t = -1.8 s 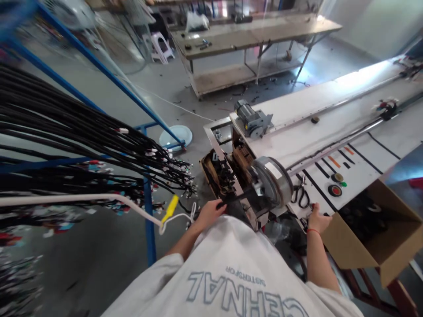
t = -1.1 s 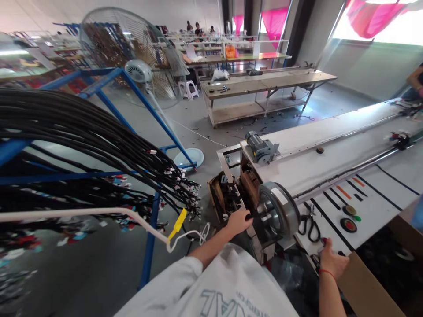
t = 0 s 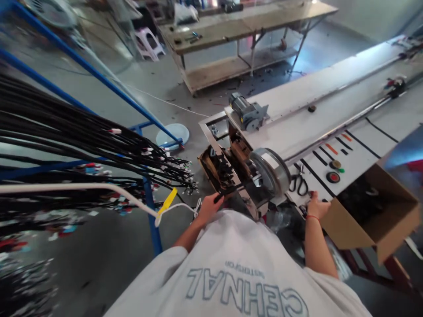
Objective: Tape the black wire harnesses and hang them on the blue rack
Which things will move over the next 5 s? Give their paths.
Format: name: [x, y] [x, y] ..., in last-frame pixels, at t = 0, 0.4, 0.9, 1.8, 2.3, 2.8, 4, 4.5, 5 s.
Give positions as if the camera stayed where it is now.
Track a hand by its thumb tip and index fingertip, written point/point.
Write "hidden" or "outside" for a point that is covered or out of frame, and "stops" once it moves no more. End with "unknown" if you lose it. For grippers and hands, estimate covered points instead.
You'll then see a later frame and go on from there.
black wire harness: [233, 189] [239, 186] [238, 189] [246, 186] [242, 191] [243, 189] [251, 182] [248, 186] [249, 191]
left hand: [223, 197]/[222, 202] [231, 193]/[229, 198] [232, 195]/[230, 200] [246, 190]/[243, 192] [237, 197]/[235, 200] [236, 194]/[232, 206] [251, 185]/[248, 194] [252, 181]/[251, 189] unknown
right hand: [314, 193]/[323, 200] [315, 193]/[325, 201] [315, 193]/[327, 202] [314, 193]/[326, 201] [314, 192]/[326, 201] [314, 193]/[325, 200] [315, 193]/[326, 200] [313, 193]/[326, 200] [272, 144]/[273, 154]

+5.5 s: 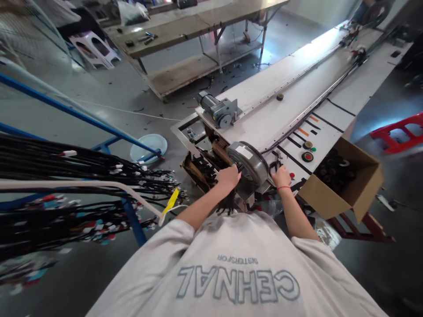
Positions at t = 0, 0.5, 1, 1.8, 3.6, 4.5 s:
black wire harness: [233, 189] [222, 165] [226, 159] [193, 187] [185, 162] [200, 183]
black scissors: [276, 164] [238, 184] [256, 179] [279, 173] stops
left hand: [239, 172]/[232, 169] [226, 163]/[222, 165] [223, 163]/[226, 157] [159, 207]/[169, 200] outside/[95, 313] [186, 199]/[183, 204]
right hand: [274, 174]/[280, 169] [234, 177]/[228, 199] unknown

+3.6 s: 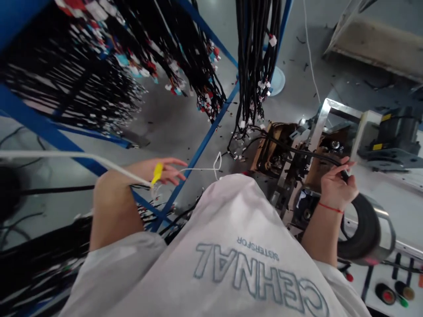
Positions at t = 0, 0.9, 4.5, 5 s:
black wire harness: [307, 154] [298, 184] hidden hidden
left hand: [182, 174]/[187, 167] [273, 176]/[264, 171] unknown
right hand: [353, 175]/[357, 170] [344, 214]/[346, 213] unknown

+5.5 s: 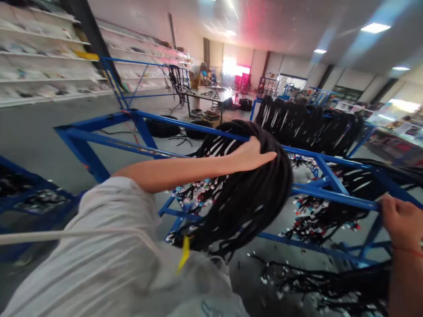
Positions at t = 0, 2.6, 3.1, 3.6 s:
bundle of black wire harnesses: [254, 176] [310, 175] [318, 182] [383, 196]
left hand: [281, 157]/[277, 144] [290, 192]/[291, 192] [224, 188]/[220, 189] [231, 199]/[235, 201]
right hand: [385, 195]/[378, 201] [303, 188]/[318, 172] [303, 200]/[331, 190] [379, 230]/[402, 235]

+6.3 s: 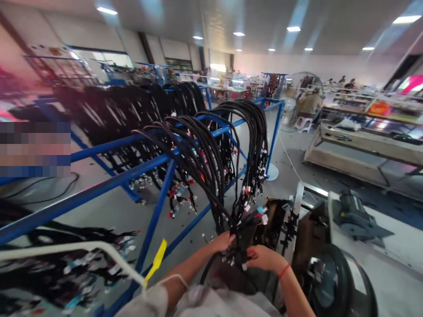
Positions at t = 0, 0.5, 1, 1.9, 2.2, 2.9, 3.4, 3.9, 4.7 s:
black wire harness: [237, 240] [218, 268] [232, 263] [320, 240] [374, 282] [286, 271] [304, 256] [321, 259] [315, 262]
right hand: [246, 267]/[249, 267] outside [237, 281]/[236, 271] [314, 257]/[304, 245] [356, 267]/[341, 255] [318, 268]/[311, 270] [316, 261]/[313, 263] outside [310, 273]/[309, 273]

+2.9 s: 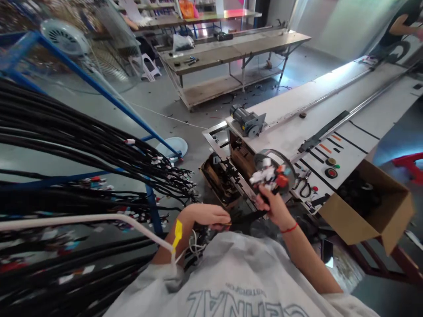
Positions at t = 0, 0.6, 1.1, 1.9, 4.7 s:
black wire harness: [254, 214] [251, 183] [257, 170] [256, 174] [273, 163]
left hand: [236, 223]/[226, 232] [251, 183]/[251, 187] [261, 172]/[257, 176] [259, 173]/[255, 176] [273, 177]/[274, 175]
right hand: [264, 185]/[262, 189] [259, 180]/[258, 182] [330, 273]/[326, 275] [259, 181]/[259, 182] [307, 146]/[300, 144]

